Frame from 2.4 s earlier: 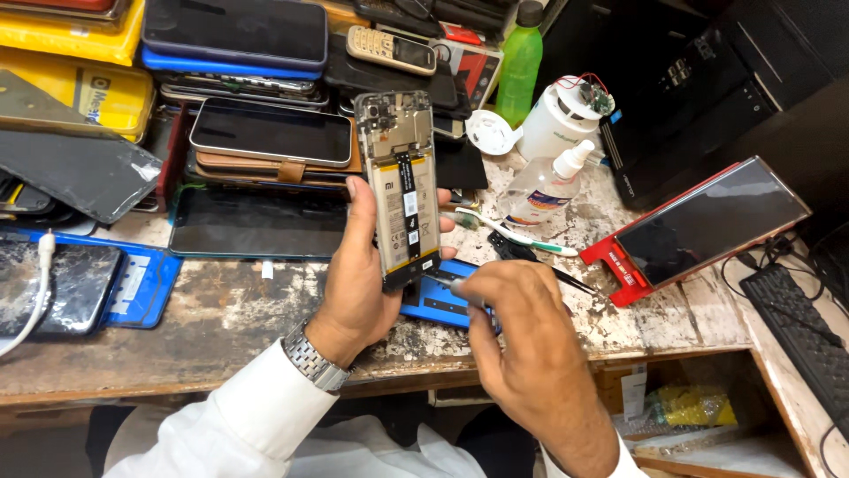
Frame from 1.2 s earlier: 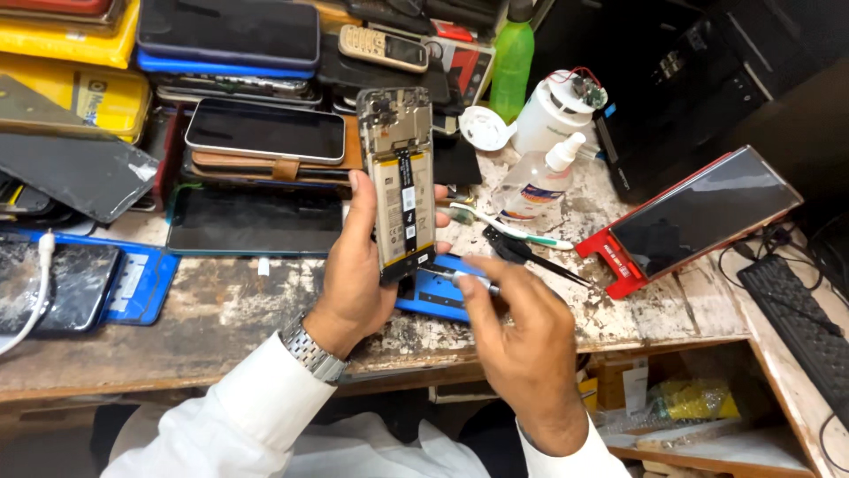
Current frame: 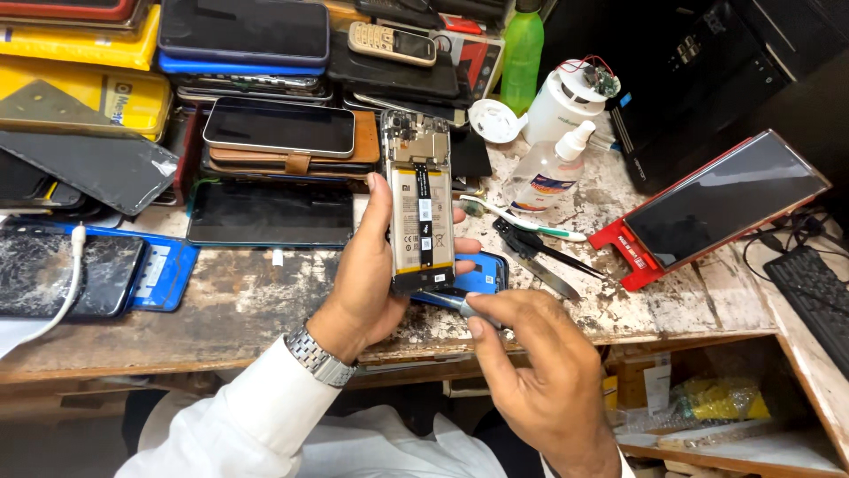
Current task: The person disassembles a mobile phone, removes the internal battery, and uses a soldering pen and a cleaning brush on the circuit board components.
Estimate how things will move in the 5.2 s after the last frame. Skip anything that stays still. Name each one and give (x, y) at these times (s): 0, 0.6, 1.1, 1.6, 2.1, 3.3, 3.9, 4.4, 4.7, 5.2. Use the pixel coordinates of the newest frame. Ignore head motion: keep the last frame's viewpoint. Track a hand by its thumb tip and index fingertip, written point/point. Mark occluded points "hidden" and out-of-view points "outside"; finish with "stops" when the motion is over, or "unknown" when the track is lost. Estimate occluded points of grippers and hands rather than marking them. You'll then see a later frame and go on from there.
opened smartphone with exposed battery: (419, 202) (424, 194) (422, 188) (416, 186) (448, 221) (424, 193) (421, 186) stops
small silver screwdriver: (463, 305) (465, 303) (462, 291) (460, 291) (496, 284) (449, 309) (447, 297) (454, 300) (455, 291) (452, 297)
small black phone bottom cover: (424, 281) (425, 277) (423, 270) (418, 268) (422, 305) (422, 277) (417, 271) stops
left hand: (368, 178)/(448, 186) (376, 175)/(454, 190) (376, 170)/(453, 187) (372, 171)/(441, 179) (410, 204)/(463, 220) (374, 172)/(450, 181) (373, 163)/(448, 182) (377, 163)/(447, 182) (381, 163)/(449, 184) (380, 165)/(444, 178)
right hand: (476, 324)/(481, 301) (468, 321)/(467, 297) (461, 316)/(477, 277) (472, 308)/(472, 289) (496, 297)/(494, 277) (451, 326)/(457, 294) (454, 304)/(452, 277) (461, 312)/(467, 282) (460, 290)/(465, 263) (457, 310)/(458, 294)

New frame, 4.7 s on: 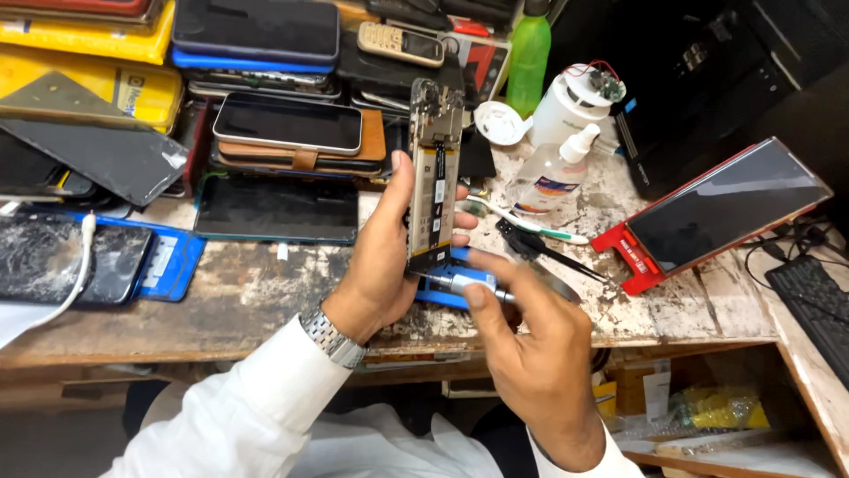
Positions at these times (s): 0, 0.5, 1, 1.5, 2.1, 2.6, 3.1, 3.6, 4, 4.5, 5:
opened smartphone with exposed battery: (434, 177) (432, 179) (466, 218) (449, 219) (440, 213) (441, 212) (446, 211) (441, 204) (439, 199) (436, 202) (426, 224)
small silver screwdriver: (466, 284) (463, 289) (507, 281) (521, 287) (489, 309) (456, 304) (448, 304) (446, 292) (460, 293) (459, 295) (525, 295)
small black phone bottom cover: (428, 260) (428, 262) (436, 302) (428, 298) (431, 293) (430, 291) (433, 292) (427, 286) (428, 281) (425, 285) (409, 308)
left hand: (394, 158)/(460, 180) (392, 161)/(456, 175) (428, 200)/(481, 216) (417, 195)/(472, 222) (400, 185)/(465, 210) (398, 183)/(473, 222) (406, 185)/(471, 212) (401, 176)/(468, 212) (399, 181)/(463, 205) (395, 179)/(459, 202) (388, 199)/(451, 219)
right hand: (470, 284)/(476, 257) (468, 302)/(469, 286) (504, 291)/(506, 273) (515, 299)/(518, 280) (488, 321)/(494, 299) (455, 319)/(461, 297) (458, 326)/(456, 304) (463, 316)/(448, 284) (473, 279)/(470, 239) (461, 302)/(464, 280) (522, 299)/(521, 280)

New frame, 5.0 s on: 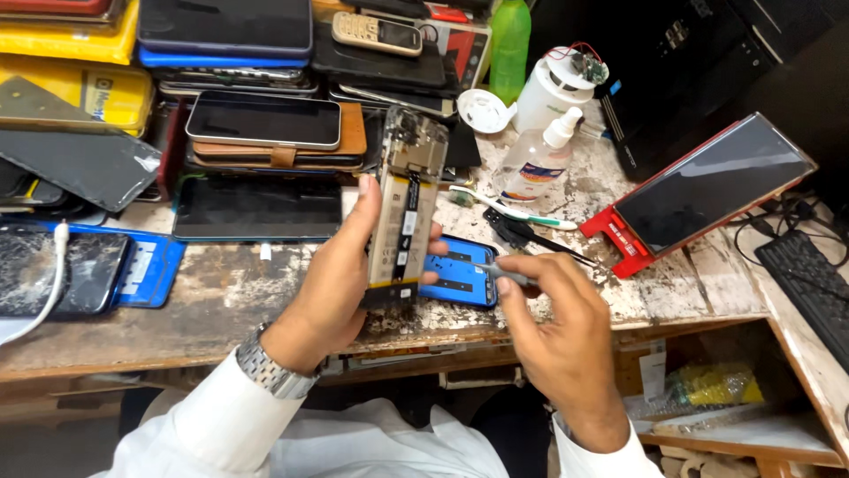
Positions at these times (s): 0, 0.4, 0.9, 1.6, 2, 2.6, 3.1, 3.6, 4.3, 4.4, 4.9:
opened smartphone with exposed battery: (405, 208) (408, 208) (375, 195) (380, 196) (364, 196) (373, 190) (385, 192) stops
small silver screwdriver: (507, 275) (529, 262) (516, 251) (486, 248) (508, 266) (490, 273) (470, 278) (465, 274) (459, 279) (455, 280) (467, 276)
small black phone bottom cover: (391, 295) (397, 290) (385, 281) (398, 283) (388, 280) (395, 273) stops
left hand: (364, 184)/(430, 204) (367, 180)/(431, 200) (309, 170)/(410, 168) (312, 174)/(415, 168) (299, 179)/(393, 169) (319, 178)/(402, 167) (336, 181)/(409, 172) stops
right hand: (504, 280)/(503, 261) (522, 266)/(523, 247) (512, 258)/(531, 254) (439, 293)/(439, 265) (509, 271)/(517, 255) (503, 285)/(504, 262) (482, 293)/(481, 267) (469, 280)/(478, 255) (466, 284)/(466, 253) (463, 301)/(454, 270) (463, 299)/(481, 248)

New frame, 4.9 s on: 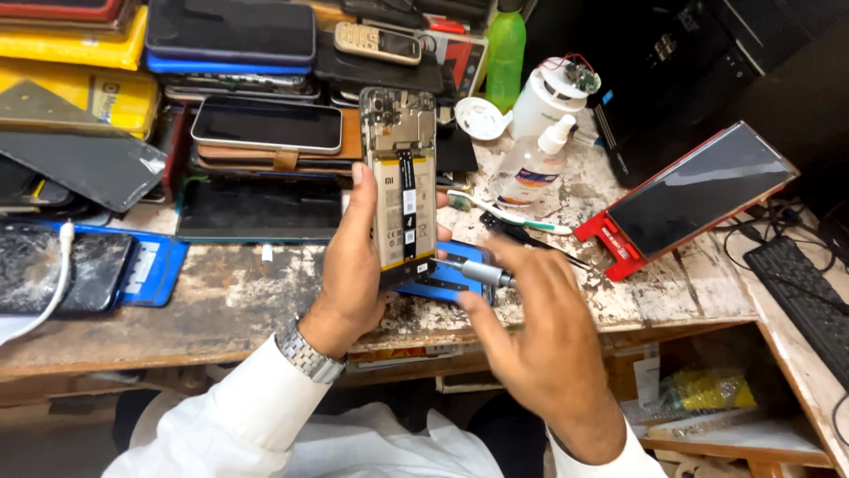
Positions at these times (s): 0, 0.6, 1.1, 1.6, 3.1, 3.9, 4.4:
opened smartphone with exposed battery: (402, 186) (392, 187) (424, 214) (387, 201) (360, 193) (357, 191) (352, 194)
small silver screwdriver: (478, 271) (496, 272) (529, 276) (513, 258) (480, 256) stops
small black phone bottom cover: (409, 271) (398, 271) (411, 296) (401, 286) (452, 272) hidden hidden
left hand: (352, 171)/(422, 172) (349, 170)/(417, 173) (386, 192)/(440, 204) (326, 175)/(417, 172) (299, 175)/(391, 164) (293, 190)/(393, 171) (284, 196)/(383, 172)
right hand: (473, 295)/(491, 244) (507, 288)/(505, 265) (523, 279)/(520, 258) (509, 258)/(518, 249) (476, 289)/(476, 277) (424, 270)/(436, 237) (434, 264)/(434, 233)

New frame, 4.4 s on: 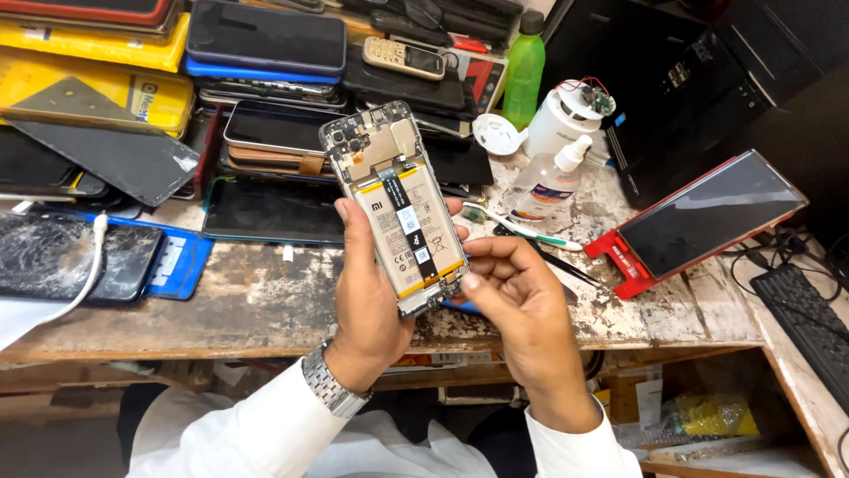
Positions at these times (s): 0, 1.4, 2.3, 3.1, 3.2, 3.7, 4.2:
opened smartphone with exposed battery: (397, 208) (432, 378) (429, 374) (431, 368) (434, 369) (430, 378) (425, 374)
small phone circuit board: (435, 295) (459, 309) (458, 313) (459, 316) (459, 315) (457, 309) (454, 307)
left hand: (338, 205)/(428, 189) (421, 410)/(446, 336) (417, 407)/(431, 337) (421, 403)/(431, 336) (419, 406)/(430, 341) (411, 405)/(432, 335) (409, 396)/(425, 332)
right hand: (468, 280)/(470, 250) (479, 319)/(479, 306) (465, 328)/(475, 317) (469, 331)/(480, 322) (470, 327)/(483, 316) (482, 322)/(484, 304) (472, 327)/(483, 319)

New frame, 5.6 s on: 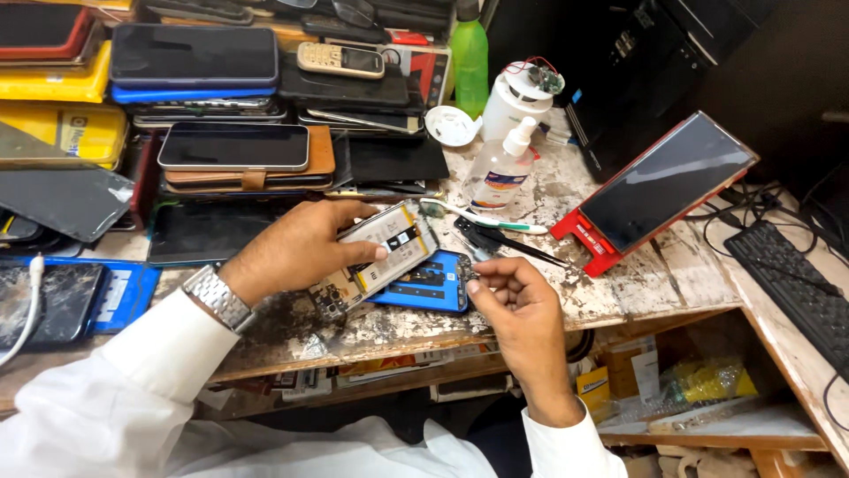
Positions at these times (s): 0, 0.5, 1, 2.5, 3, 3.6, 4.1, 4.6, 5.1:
small phone circuit board: (466, 270) (462, 268) (459, 270) (463, 277) (459, 281) (473, 287) (454, 286) (461, 313) (461, 321)
left hand: (383, 253)/(376, 215) (387, 250)/(365, 225) (451, 272)/(442, 271) (449, 273)/(449, 273) (441, 284)/(449, 271) (445, 293)/(448, 287) (429, 295)/(435, 284) (425, 322)/(439, 307) (434, 331)/(441, 315)
right hand: (471, 286)/(477, 271) (466, 286)/(472, 273) (467, 286)/(473, 274) (473, 290)/(478, 276) (480, 291)/(471, 280) (483, 289)/(489, 288) (472, 289)/(469, 281) (483, 324)/(479, 306) (485, 332)/(483, 317)

